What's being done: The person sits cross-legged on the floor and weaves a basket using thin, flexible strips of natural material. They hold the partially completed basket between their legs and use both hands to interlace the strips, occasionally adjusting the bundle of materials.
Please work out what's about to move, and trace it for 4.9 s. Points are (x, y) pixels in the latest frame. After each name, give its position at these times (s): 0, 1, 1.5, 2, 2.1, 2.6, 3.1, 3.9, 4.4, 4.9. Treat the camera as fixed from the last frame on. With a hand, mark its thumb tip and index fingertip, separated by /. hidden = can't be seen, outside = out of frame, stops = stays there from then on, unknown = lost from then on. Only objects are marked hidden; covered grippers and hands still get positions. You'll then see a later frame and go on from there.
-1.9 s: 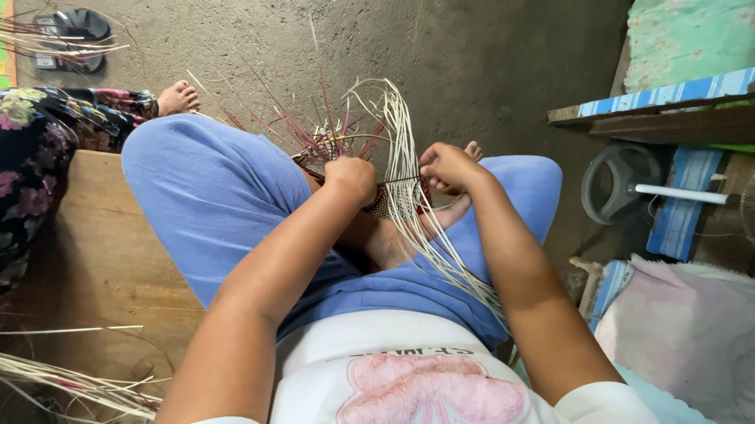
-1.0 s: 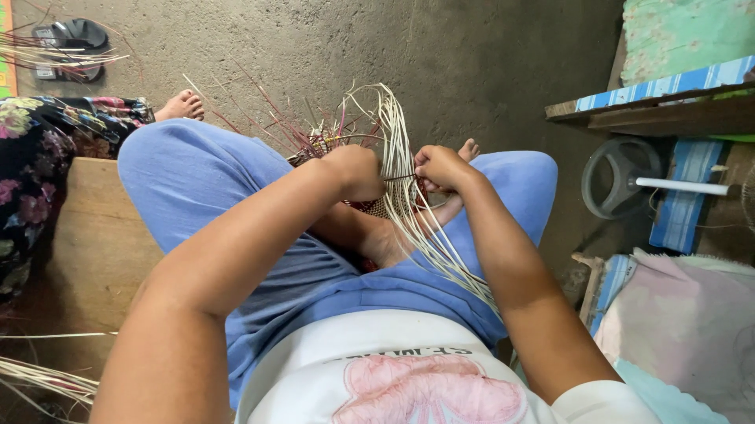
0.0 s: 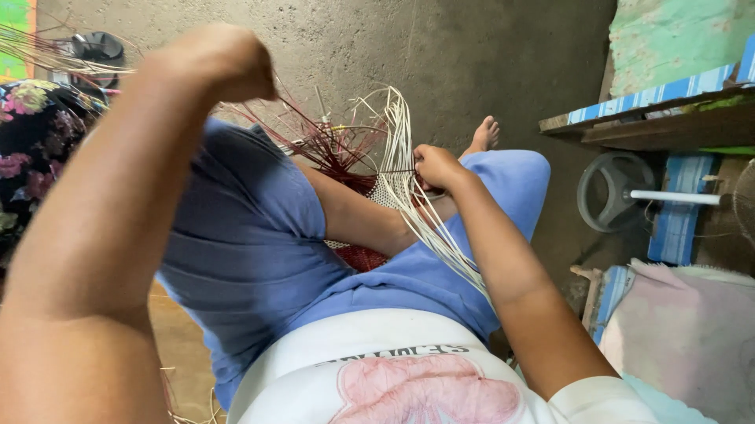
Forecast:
partly woven red and cream basket: (377, 198) (380, 194) (372, 196) (380, 215) (384, 220) (395, 230) (403, 231) (395, 223) (402, 224) (395, 227)
bundle of cream weaving strips: (399, 174) (399, 173) (388, 175) (397, 189) (400, 194) (413, 178) (413, 195) (414, 173) (414, 174) (416, 183)
left hand: (277, 100)/(258, 87) (53, 215)/(64, 224) (136, 235)/(145, 242) (146, 220)/(151, 225) (124, 175)/(126, 170) (387, 222)/(387, 222) (393, 222)/(394, 222) (395, 207)/(393, 211) (396, 207)/(396, 213) (394, 211)/(390, 213)
right hand: (422, 164)/(412, 165) (416, 174)/(415, 168) (407, 178)/(406, 170) (415, 194)/(414, 194) (418, 194)/(417, 189) (394, 212)/(394, 211) (390, 163)/(400, 157) (403, 210)/(401, 202) (399, 207)/(400, 199) (394, 231)/(415, 225)

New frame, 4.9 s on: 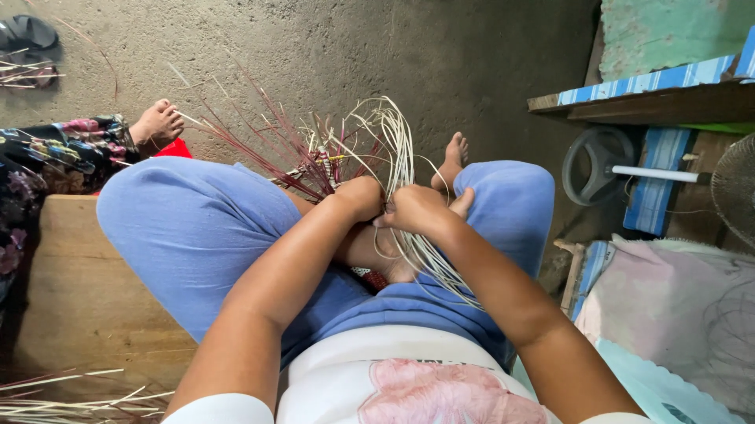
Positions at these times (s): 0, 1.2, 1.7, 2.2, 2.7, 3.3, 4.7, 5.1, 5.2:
left hand: (378, 203)/(374, 205) (387, 200)/(380, 201) (383, 204)/(378, 205) (386, 203)/(384, 203) (382, 197)/(377, 198) (389, 194)/(384, 197) (393, 197)/(388, 197) (389, 199)/(382, 202) (388, 200)/(381, 202)
right hand: (380, 228)/(401, 218) (383, 223)/(386, 216) (378, 228)/(395, 222) (396, 130)/(392, 135) (385, 187)/(392, 186) (388, 216)/(404, 216) (382, 220)/(390, 218) (388, 209)/(399, 209) (387, 218)/(404, 213)

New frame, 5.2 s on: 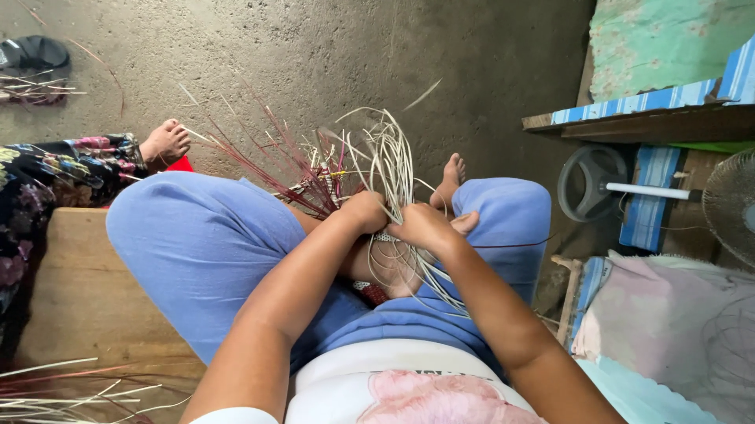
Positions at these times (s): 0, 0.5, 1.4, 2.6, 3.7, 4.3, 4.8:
bundle of cream weaving strips: (395, 186) (393, 174) (391, 191) (411, 169) (387, 192) (407, 178) (393, 177)
right hand: (387, 231)/(404, 227) (386, 197)/(403, 194) (383, 236)/(394, 230) (398, 166)/(401, 160) (388, 230)/(407, 226) (397, 167)/(393, 172) (394, 207)/(408, 217)

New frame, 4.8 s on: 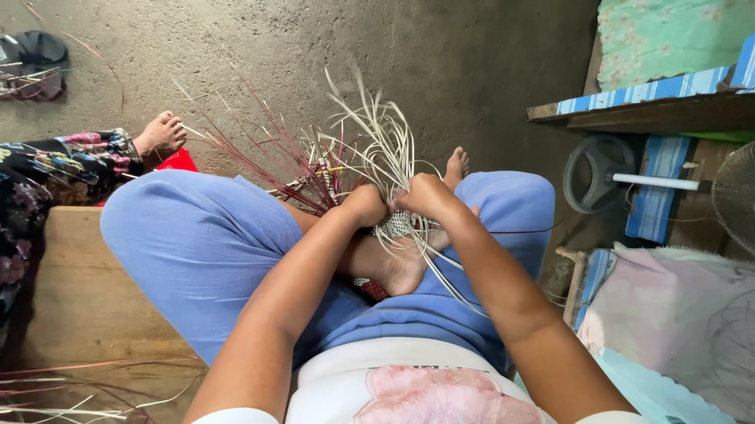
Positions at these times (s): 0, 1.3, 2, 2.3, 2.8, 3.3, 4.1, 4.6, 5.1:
bundle of cream weaving strips: (394, 171) (392, 185) (401, 147) (395, 171) (399, 176) (391, 183) (419, 152) (434, 87) (402, 86)
left hand: (394, 207)/(381, 209) (388, 214)/(383, 211) (401, 208)/(389, 211) (395, 213)/(386, 209) (398, 210)/(388, 212) (395, 211)/(386, 212) (402, 162)/(397, 158) (421, 66)/(429, 63) outside
right hand: (395, 201)/(410, 211) (398, 227)/(409, 223) (419, 148)/(423, 131) (399, 195)/(406, 190) (392, 213)/(407, 195) (402, 228)/(415, 222) (411, 188)/(390, 172) (447, 232)/(434, 242) (375, 313)/(372, 314)

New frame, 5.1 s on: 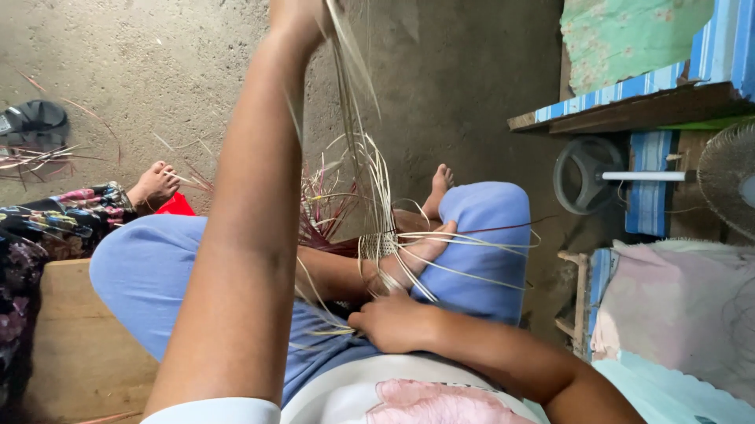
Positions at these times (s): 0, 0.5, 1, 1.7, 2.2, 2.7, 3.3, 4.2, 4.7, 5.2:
bundle of cream weaving strips: (360, 118) (363, 142) (371, 188) (373, 191) (380, 193) (375, 194) stops
left hand: (351, 8)/(351, 19) (385, 170)/(407, 150) (401, 207)/(403, 201) (361, 222)/(345, 213) (382, 232)/(373, 225) (378, 231)/(374, 228) (381, 234)/(373, 233) (376, 226)/(374, 229) stops
right hand: (362, 332)/(360, 333) (213, 351)/(189, 363) (368, 299)/(362, 291) (378, 235)/(391, 226) (383, 236)/(395, 227) (381, 238)/(392, 231) (372, 215)/(390, 209) (386, 239)/(392, 229) (384, 208)/(392, 204) (381, 227)/(393, 226)

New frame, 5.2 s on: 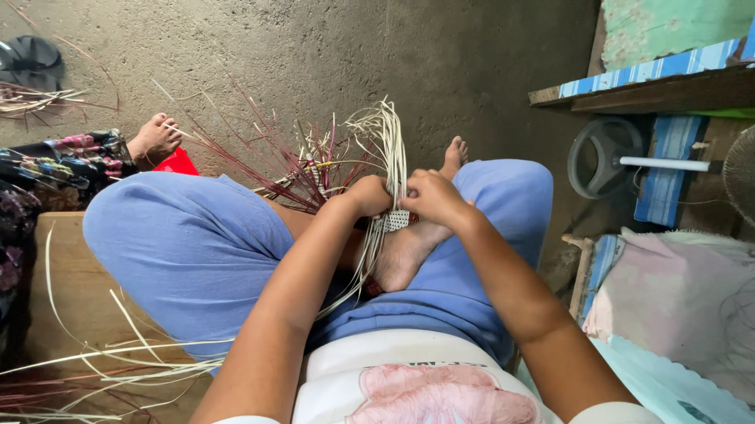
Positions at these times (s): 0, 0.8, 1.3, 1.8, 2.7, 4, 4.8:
right hand: (401, 202)/(413, 202) (407, 196)/(419, 193) (403, 202)/(414, 201) (402, 172)/(412, 170) (398, 195)/(411, 193) (399, 185)/(404, 177) (406, 184)/(408, 181)

